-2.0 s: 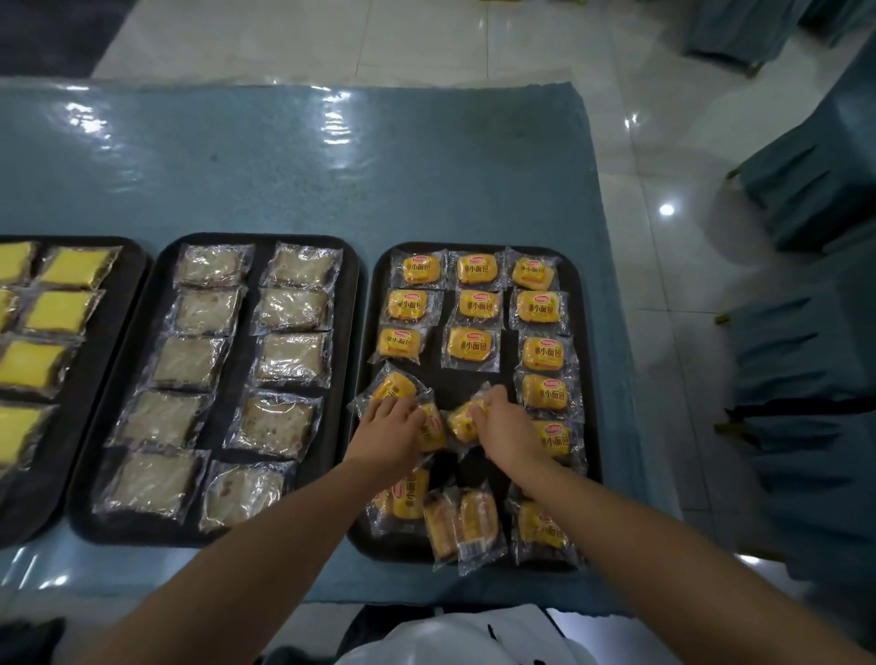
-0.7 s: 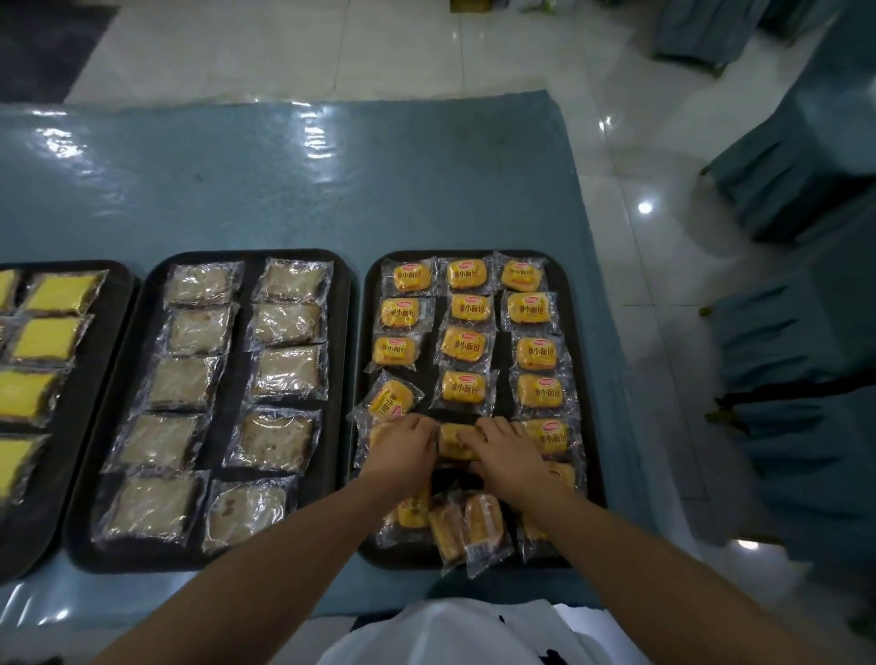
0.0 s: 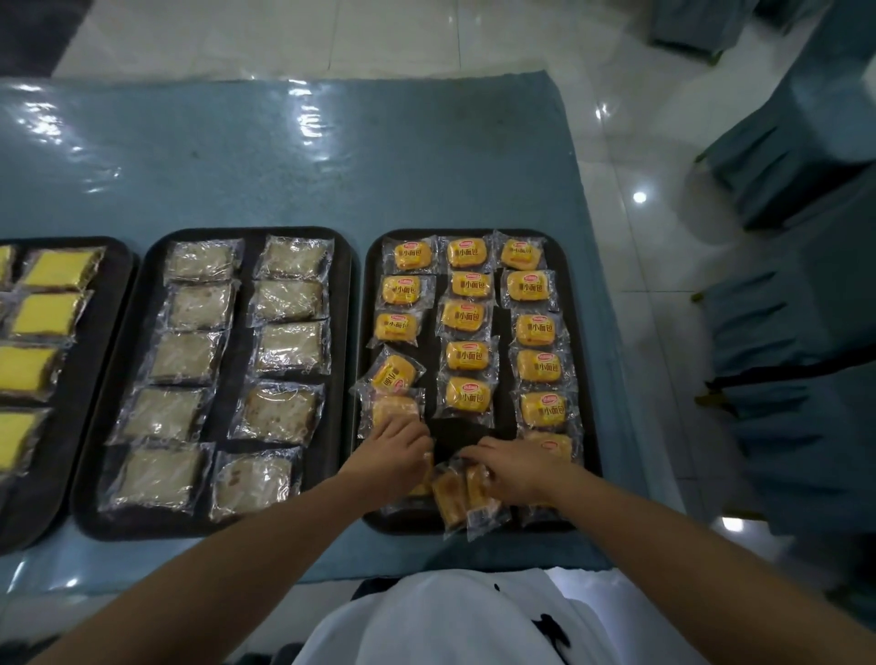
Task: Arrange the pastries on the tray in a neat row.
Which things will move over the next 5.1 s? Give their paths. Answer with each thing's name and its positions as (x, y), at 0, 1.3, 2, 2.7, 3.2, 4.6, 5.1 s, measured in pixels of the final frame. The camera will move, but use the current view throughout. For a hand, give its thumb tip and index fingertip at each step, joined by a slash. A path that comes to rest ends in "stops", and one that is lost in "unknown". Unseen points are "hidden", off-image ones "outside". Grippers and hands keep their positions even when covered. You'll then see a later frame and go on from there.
wrapped yellow bun: (480, 488) (480, 435) (514, 438) (471, 449) (492, 454) (470, 455) (470, 455)
wrapped yellow bun: (449, 498) (449, 498) (466, 484) (452, 488) hidden (478, 491) (478, 491)
left hand: (425, 463)/(431, 445) (469, 419)/(486, 409) (467, 497)/(472, 453) (434, 495)/(440, 476) (475, 500)/(487, 468) (394, 395)/(393, 388) (398, 381)/(405, 351)
right hand: (486, 483)/(457, 453) (472, 439)/(469, 402) (526, 434)/(540, 423) (476, 441)/(476, 450) (497, 449)/(498, 442) (467, 413)/(474, 416) (436, 402)/(448, 406)

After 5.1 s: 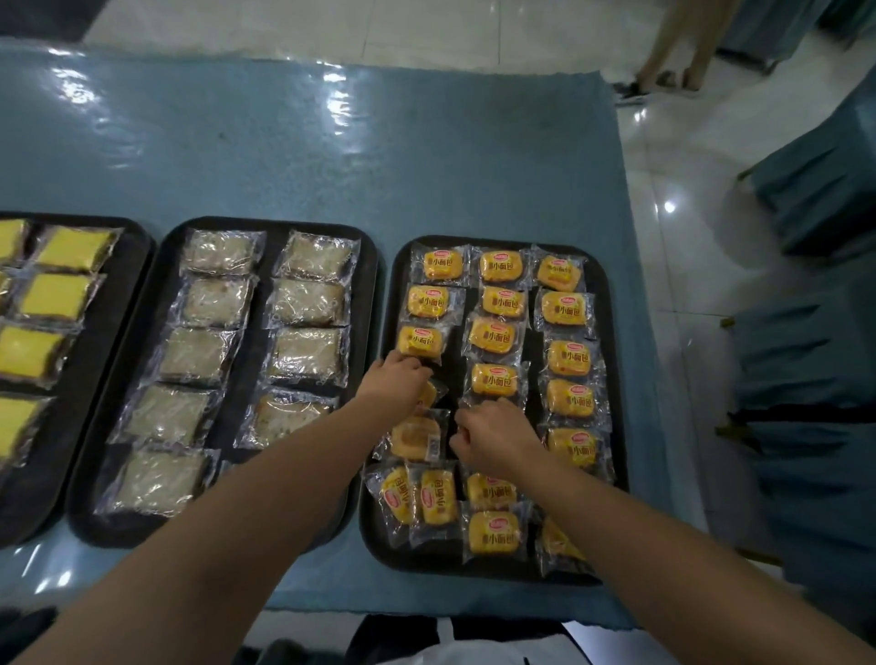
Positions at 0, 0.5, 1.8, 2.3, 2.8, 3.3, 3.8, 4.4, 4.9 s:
wrapped yellow bun: (422, 392) (387, 364) (424, 376) stops
wrapped yellow bun: (415, 437) (415, 437) (423, 436) (425, 435) (414, 423) stops
wrapped yellow bun: (398, 495) (398, 495) (398, 495) (398, 495) (398, 495) (402, 498) (412, 492) (418, 464) (413, 467)
wrapped yellow bun: (437, 496) (437, 496) (437, 496) (437, 496) (437, 496) (440, 510) (492, 473) (465, 516) (411, 528)
left hand: (417, 401)/(427, 368) (377, 360)/(373, 349) (412, 443)/(418, 428) (405, 419)/(414, 420) (368, 466)/(370, 450) (393, 505)/(390, 486) (437, 532)/(426, 492) (377, 494)/(417, 464) (398, 485)/(405, 462)
right hand: (458, 432)/(472, 438) (469, 419)/(480, 426) (472, 452)/(484, 462) (436, 421)/(447, 394) (439, 426)/(446, 409) (433, 491)/(434, 482) (506, 463)/(515, 466) (484, 509)/(489, 502) (451, 488)/(463, 500)

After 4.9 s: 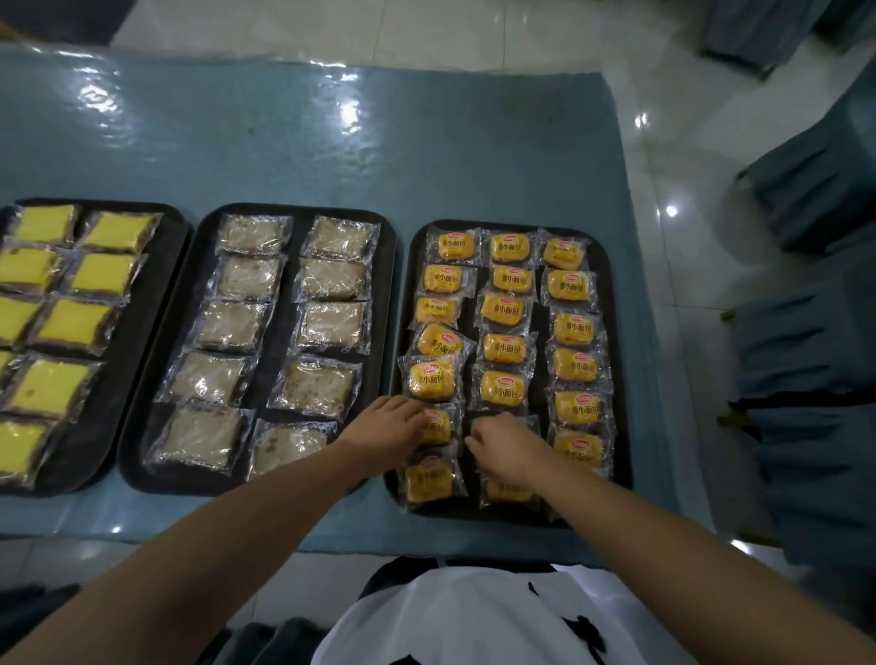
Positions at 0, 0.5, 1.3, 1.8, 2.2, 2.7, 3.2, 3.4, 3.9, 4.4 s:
left hand: (419, 438)/(425, 419) (433, 323)/(438, 310) (440, 258)/(451, 240) (437, 252)/(442, 241) (430, 292)/(438, 272) (430, 285)/(437, 266) (426, 302)/(423, 288) (428, 315)/(423, 299) (435, 318)/(434, 295) (428, 323)/(432, 298)
right hand: (468, 438)/(478, 449) (484, 312)/(498, 324) (464, 267)/(461, 244) (461, 258)/(461, 237) (457, 300)/(455, 277) (465, 290)/(462, 267) (455, 305)/(466, 299) (450, 311)/(455, 297) (460, 313)/(456, 298) (461, 326)/(461, 306)

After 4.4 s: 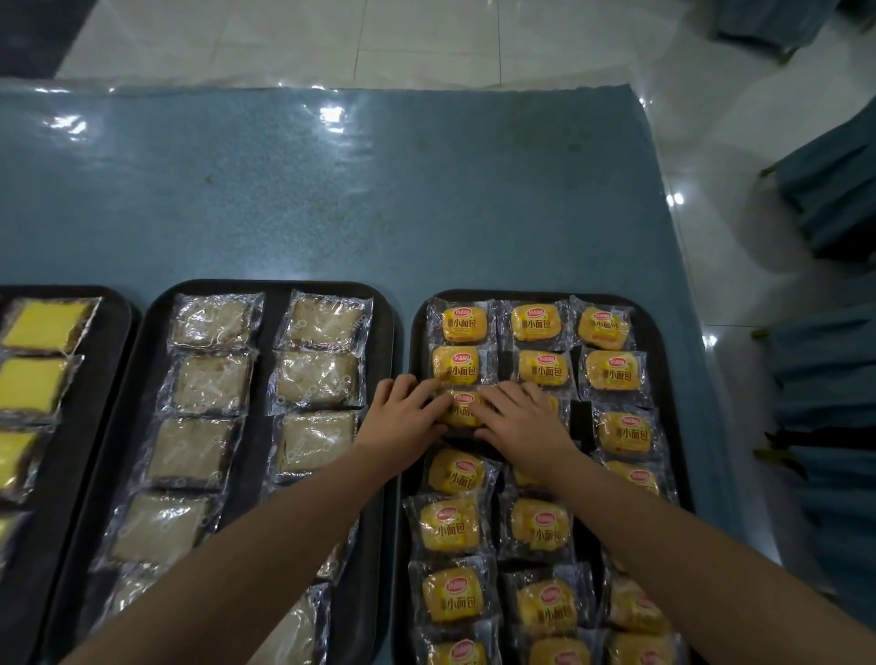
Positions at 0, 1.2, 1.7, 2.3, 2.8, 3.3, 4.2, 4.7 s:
wrapped yellow bun: (456, 472) (460, 453) stops
wrapped yellow bun: (449, 525) (449, 525) (451, 525) (458, 507) stops
wrapped yellow bun: (452, 594) (452, 594) (452, 594) (452, 594) (454, 593) (454, 571) stops
wrapped yellow bun: (457, 654) (457, 654) (457, 654) (457, 654) (457, 654) (457, 654) (452, 626) (453, 624)
left hand: (440, 432)/(443, 399) (439, 471)/(437, 439) (430, 545)/(432, 503) (434, 536)/(430, 502) (430, 637)/(431, 580) (425, 602)/(422, 559) outside/(433, 631) (429, 652)/(428, 608)
right hand: (481, 436)/(480, 409) (478, 470)/(485, 453) (474, 548)/(463, 508) (474, 534)/(474, 502) (478, 630)/(474, 576) (477, 603)/(480, 557) outside/(462, 635) (479, 643)/(484, 598)

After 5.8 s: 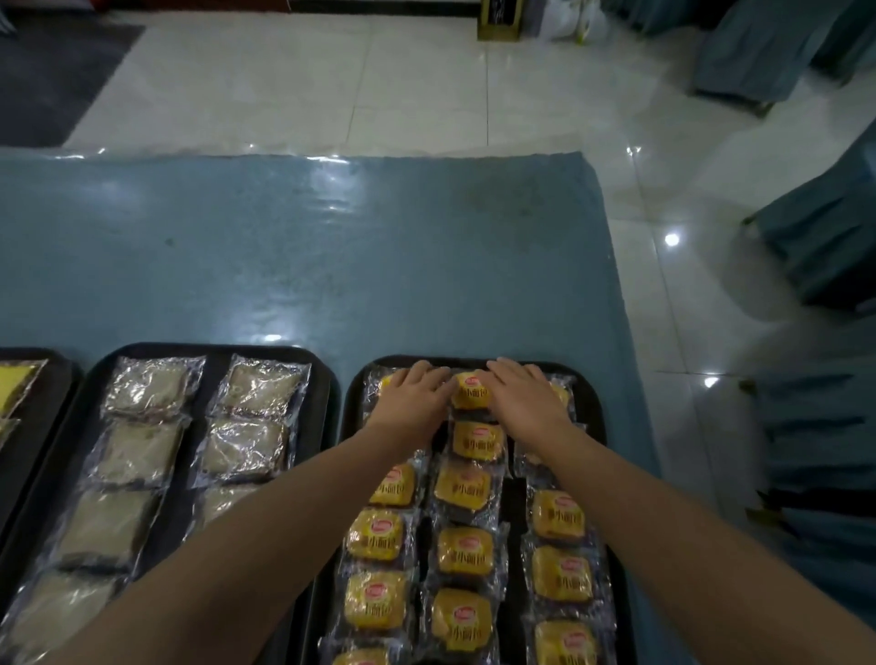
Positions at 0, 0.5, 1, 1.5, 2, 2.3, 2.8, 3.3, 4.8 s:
left hand: (445, 407)/(457, 374) (442, 413)/(458, 370) (467, 457)/(471, 420) (449, 454)/(459, 420) (444, 487)/(460, 440) (445, 514)/(455, 470) (452, 508)/(459, 464) (457, 517)/(461, 470) (436, 565)/(444, 521)
right hand: (494, 401)/(477, 364) (490, 412)/(482, 380) (490, 464)/(486, 426) (493, 452)/(485, 422) (494, 464)/(497, 447) (486, 499)/(493, 479) (495, 491)/(490, 472) (492, 512)/(496, 477) (490, 566)/(485, 536)

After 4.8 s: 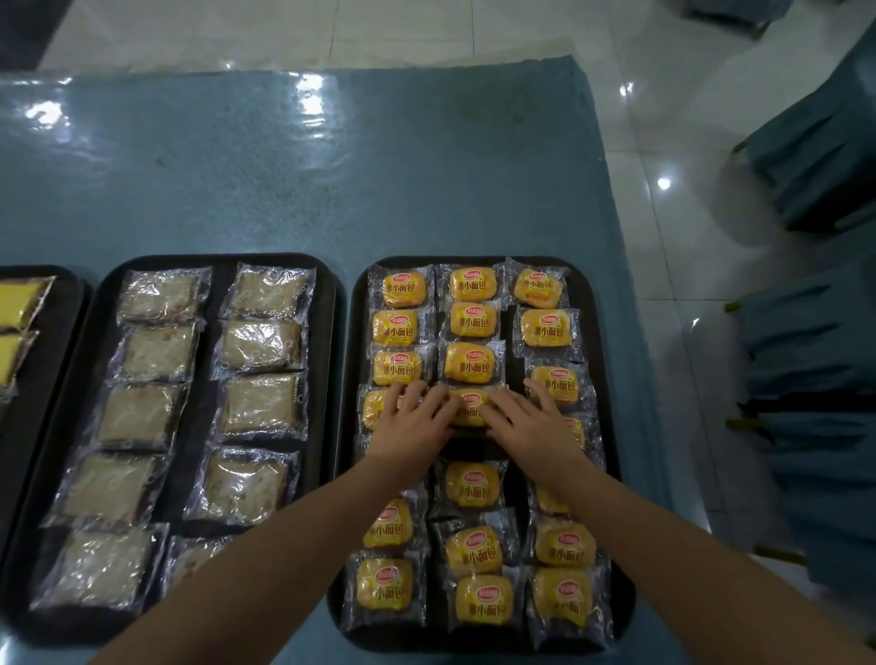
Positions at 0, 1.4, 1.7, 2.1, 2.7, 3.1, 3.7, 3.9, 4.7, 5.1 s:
wrapped yellow bun: (471, 484) (473, 465) stops
wrapped yellow bun: (474, 550) (474, 550) (474, 550) (474, 550) (478, 542) (477, 533) (476, 516) stops
left hand: (446, 434)/(452, 396) (449, 496)/(450, 454) (450, 493)/(452, 456) (445, 494)/(450, 450) (459, 559)/(457, 521) (470, 550)/(467, 503) (459, 543)/(460, 507) (463, 568)/(463, 531) (454, 628)/(465, 580) (474, 574)/(472, 542)
right hand: (495, 431)/(489, 407) (493, 492)/(491, 455) (493, 488)/(489, 454) (494, 483)/(488, 449) (497, 542)/(488, 508) (497, 518)/(489, 506) (495, 545)/(492, 502) (496, 568)/(497, 535) (494, 615)/(487, 575) (522, 565)/(520, 532)

